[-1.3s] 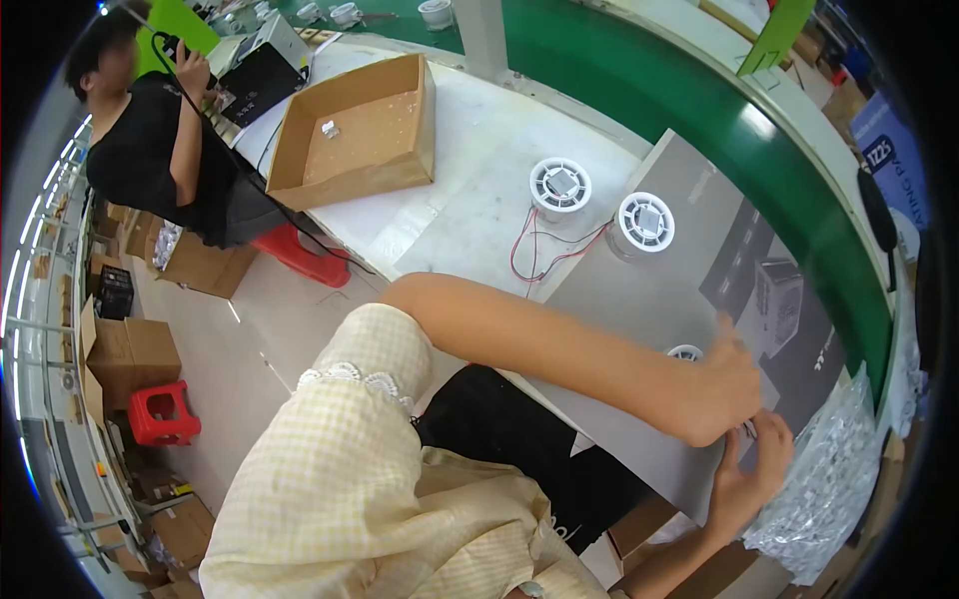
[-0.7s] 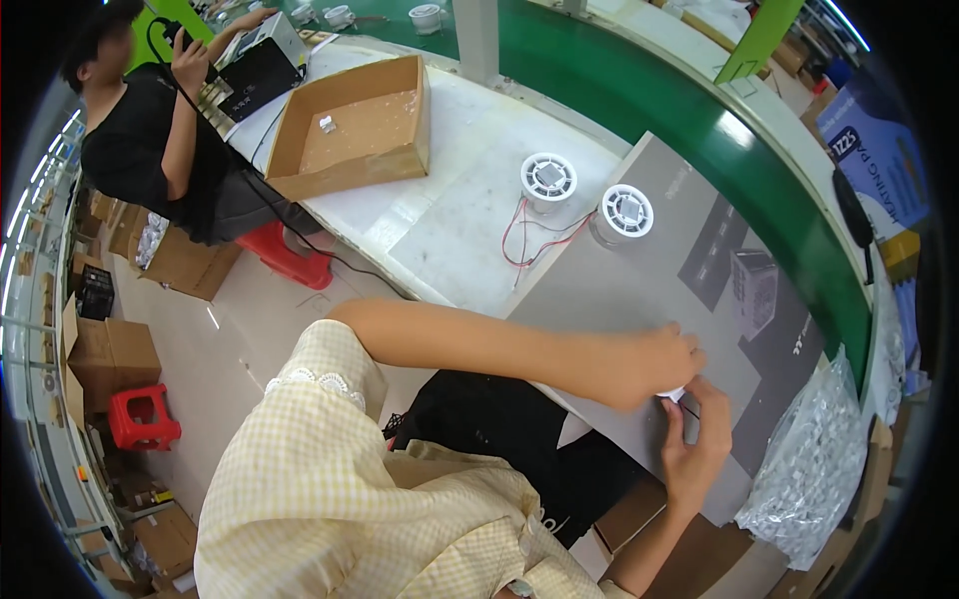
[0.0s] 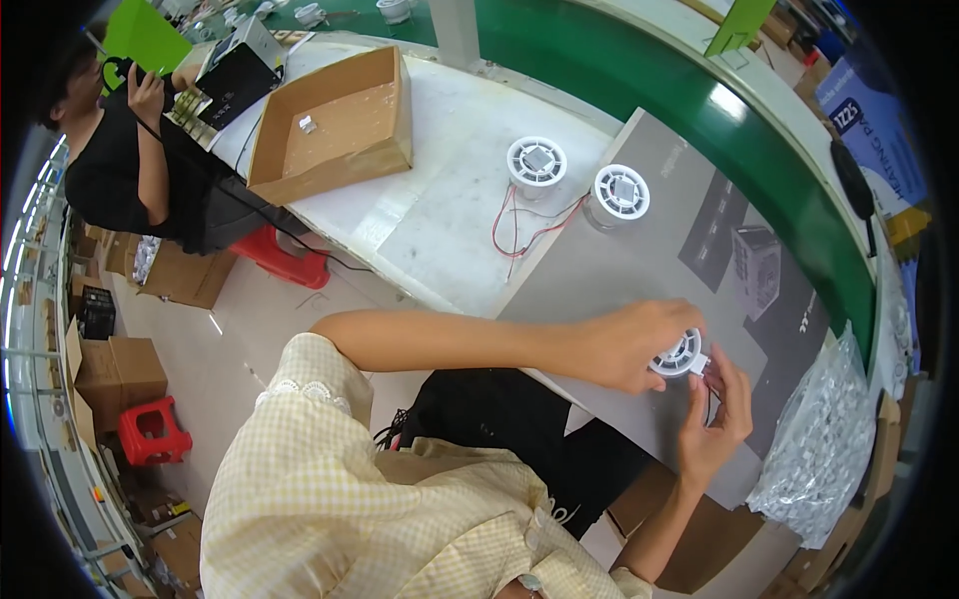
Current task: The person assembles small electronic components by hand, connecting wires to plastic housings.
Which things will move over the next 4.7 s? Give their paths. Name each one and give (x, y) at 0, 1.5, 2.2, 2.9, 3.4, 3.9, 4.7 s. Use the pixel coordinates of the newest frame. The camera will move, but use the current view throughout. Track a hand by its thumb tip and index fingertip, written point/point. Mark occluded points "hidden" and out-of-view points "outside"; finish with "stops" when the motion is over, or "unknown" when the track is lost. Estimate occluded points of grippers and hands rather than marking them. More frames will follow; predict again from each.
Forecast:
round white wired housing: (676, 352) (528, 39) (506, 29) stops
round white wired housing: (619, 196) (619, 196) (619, 196) (619, 196) (650, 254) (648, 249) (596, 175)
small white square connector: (700, 364) (557, 42) (535, 36) (511, 31) (511, 31) (511, 31) hidden
small white square connector: hidden hidden hidden hidden hidden (802, 389) (708, 388)
left hand: (658, 385)/(697, 341) (531, 61)/(545, 26) (567, 64)/(579, 51) (588, 212)/(621, 168) (612, 277)/(656, 235) (601, 271)/(644, 278) (563, 211)/(581, 210)
right hand: (694, 379)/(712, 348) (753, 415)/(774, 389) (728, 426)/(744, 402) (806, 414)/(818, 396) (825, 377)/(835, 355) (799, 398)/(815, 382) (701, 397)/(712, 374)

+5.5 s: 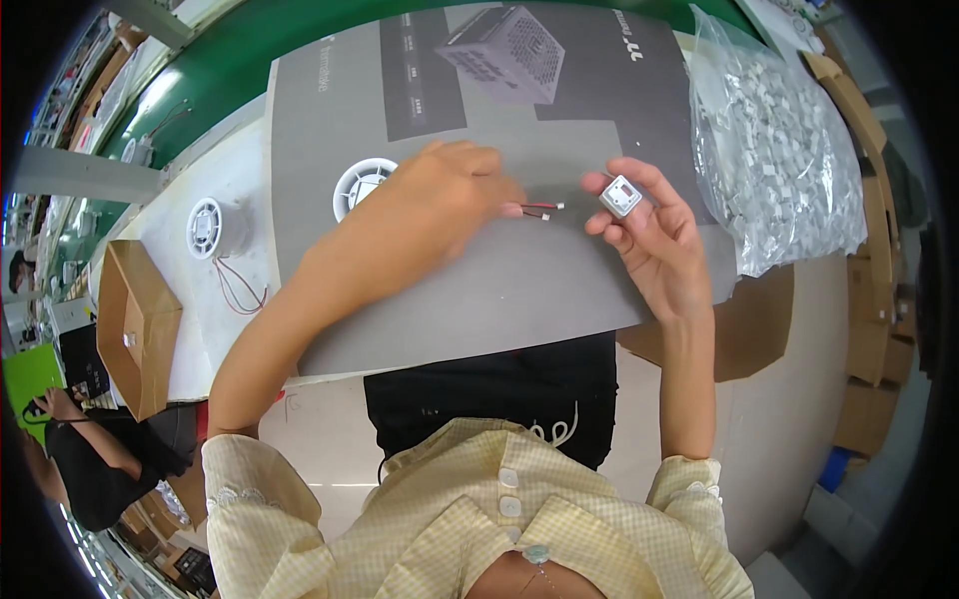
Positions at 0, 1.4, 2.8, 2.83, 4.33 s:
small white square connector: (620, 196) (603, 180) (564, 195) (565, 195) (566, 217)
left hand: (501, 210)/(515, 201) (553, 207)/(564, 209) (518, 265)/(530, 252) (519, 264)/(531, 249) (506, 224)/(509, 210)
right hand: (629, 208)/(602, 164) (603, 197)/(605, 144) (571, 215)/(565, 172) (571, 215)/(566, 172) (568, 234)/(567, 194)

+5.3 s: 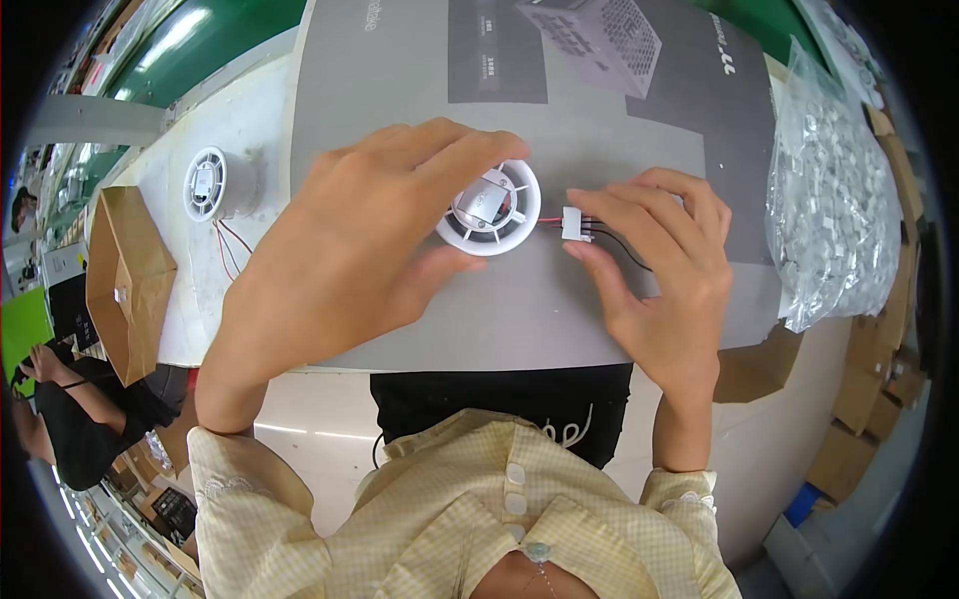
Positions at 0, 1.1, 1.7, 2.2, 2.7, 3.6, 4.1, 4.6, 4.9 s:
round white wired housing: (489, 205) (526, 212) (538, 214) (528, 211) (173, 40) (135, 75) stops
round white wired housing: (217, 184) (217, 184) (217, 184) (217, 184) (217, 184) (213, 174) (374, 130) (479, 90) (479, 90)
small white square connector: (575, 225) (595, 235) (607, 232) (608, 222) (181, 24) (146, 57) stops
small white square connector: hidden hidden hidden hidden hidden hidden (750, 167) (734, 192) (725, 183)
left hand: (450, 252)/(519, 151) (511, 283)/(545, 150) (539, 290)/(549, 150) (547, 283)/(557, 149) (239, 41)/outside (222, 231)/(255, 199) (383, 155)/(396, 133) (567, 150)/(605, 130) (637, 147)/(654, 146)
right hand: (582, 248)/(586, 203) (582, 263)/(607, 202) (580, 256)/(609, 203) (611, 249)/(637, 174) (671, 216)/(714, 119) (789, 164)/(784, 136) (748, 188)/(755, 146) (721, 212)/(735, 143) (745, 187)/(716, 135)

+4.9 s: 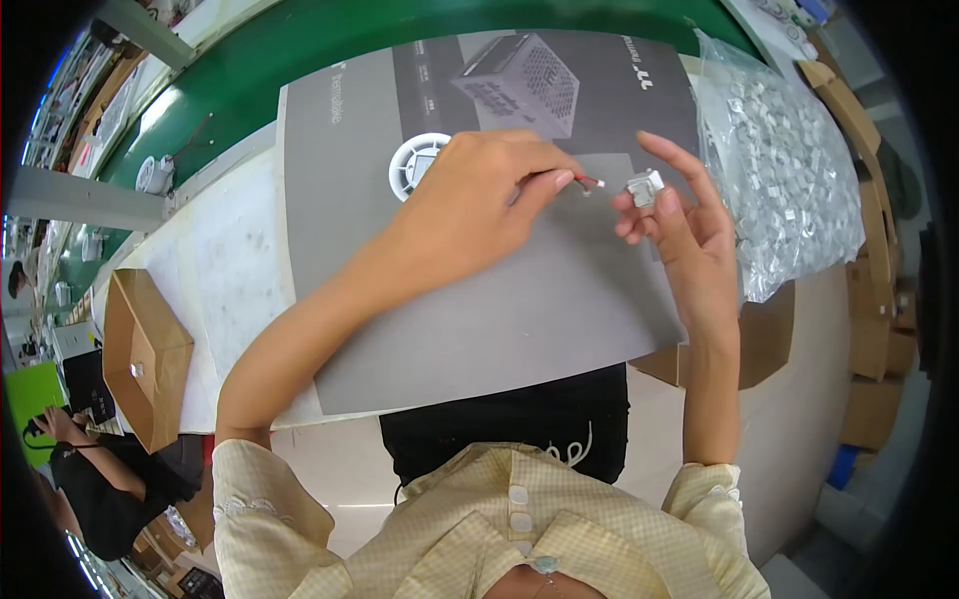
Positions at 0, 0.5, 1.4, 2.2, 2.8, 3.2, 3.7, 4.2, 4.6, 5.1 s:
round white wired housing: (426, 168) (426, 168) (426, 168) (426, 168) (426, 168) (426, 168) (486, 210) (529, 185) (554, 200) (571, 205)
small white square connector: (644, 189) (631, 179) (632, 170) (629, 205) (642, 219) (612, 222) (540, 228) (574, 197) (605, 203) (634, 214)
left hand: (560, 182)/(576, 177) (578, 159)/(573, 152) (588, 171)/(585, 163) (586, 215)/(582, 210) (588, 227)/(580, 212) (565, 244)/(553, 217) (481, 249)/(517, 179) (527, 238)/(550, 157) (571, 262)/(586, 167) (579, 272)/(606, 165)
right hand: (660, 187)/(629, 150) (630, 191)/(632, 144) (624, 191)/(639, 147) (624, 220)/(616, 172) (622, 233)/(622, 187) (607, 239)/(601, 193) (562, 247)/(552, 209) (582, 211)/(576, 179) (610, 210)/(615, 175) (617, 227)/(630, 180)

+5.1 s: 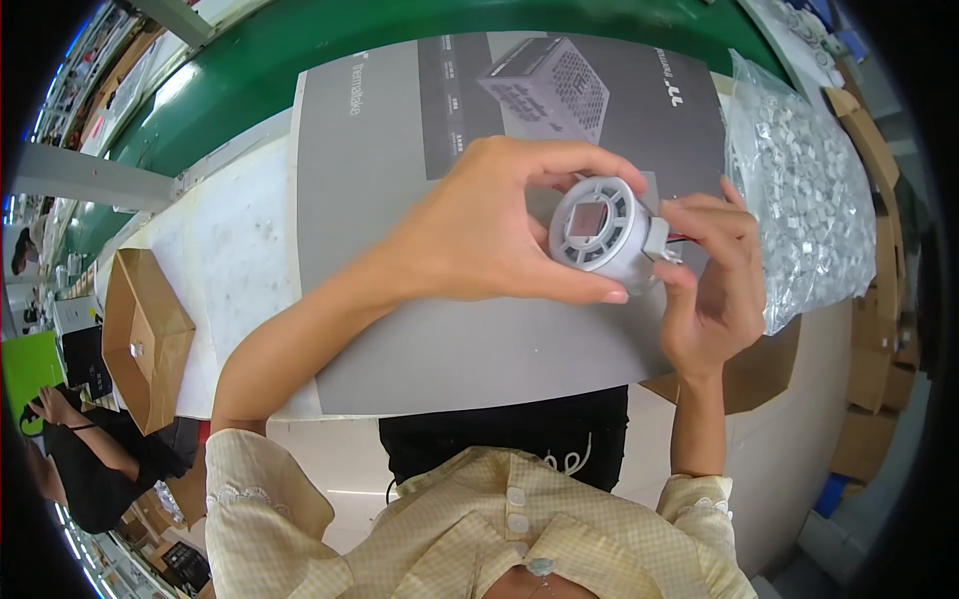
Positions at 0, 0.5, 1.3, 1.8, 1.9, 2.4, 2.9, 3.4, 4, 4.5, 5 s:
round white wired housing: (601, 231) (605, 243) (435, 64) (201, 94) (208, 92) (165, 128) stops
round white wired housing: hidden hidden outside outside outside outside outside outside (318, 173) stops
small white square connector: (658, 238) (679, 242) (485, 58) (217, 83) (222, 82) (176, 114) stops
small white square connector: hidden hidden hidden hidden hidden hidden hidden hidden (551, 168) (525, 154) (513, 146)
left hand: (599, 296)/(637, 187) (608, 313)/(641, 193) (414, 124)/(412, 46) (209, 104)/(192, 92) (211, 107)/(195, 90) outside outside (552, 3)/outside (420, 171)/(452, 144) (476, 137)/(474, 130) (470, 124)/(464, 126)
right hand: (642, 254)/(661, 207) (656, 257)/(687, 213) (634, 203)/(658, 167) (748, 194)/(748, 171) (756, 193)/(755, 153) (760, 174)/(761, 138) (763, 168)/(761, 143) (775, 162)/(773, 145) (560, 183)/(560, 147) (534, 173)/(516, 137) (519, 165)/(513, 129)

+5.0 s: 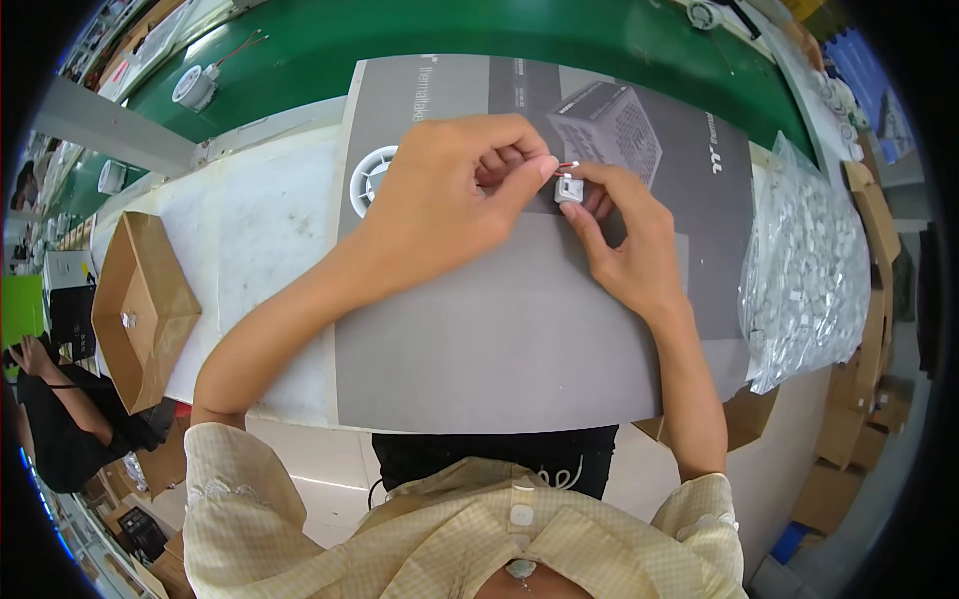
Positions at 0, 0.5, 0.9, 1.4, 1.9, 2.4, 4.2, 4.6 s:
round white wired housing: (381, 181) (381, 181) (381, 181) (381, 181) (381, 181) (381, 181) (493, 189) (501, 192)
small white square connector: (569, 189) (581, 188) (600, 192) (625, 170) (610, 194) (603, 201) (545, 205) (552, 206)
left hand: (548, 167)/(538, 165) (552, 178)/(537, 171) (546, 175)/(532, 169) (551, 183)/(543, 177) (568, 199)/(556, 199) (574, 202)/(562, 206) (473, 229)/(521, 158) (476, 233)/(537, 160)
right hand: (571, 207)/(574, 172) (570, 198)/(578, 169) (595, 215)/(587, 171) (615, 194)/(615, 147) (601, 215)/(608, 159) (598, 221)/(602, 173) (546, 224)/(554, 187) (550, 227)/(561, 191)

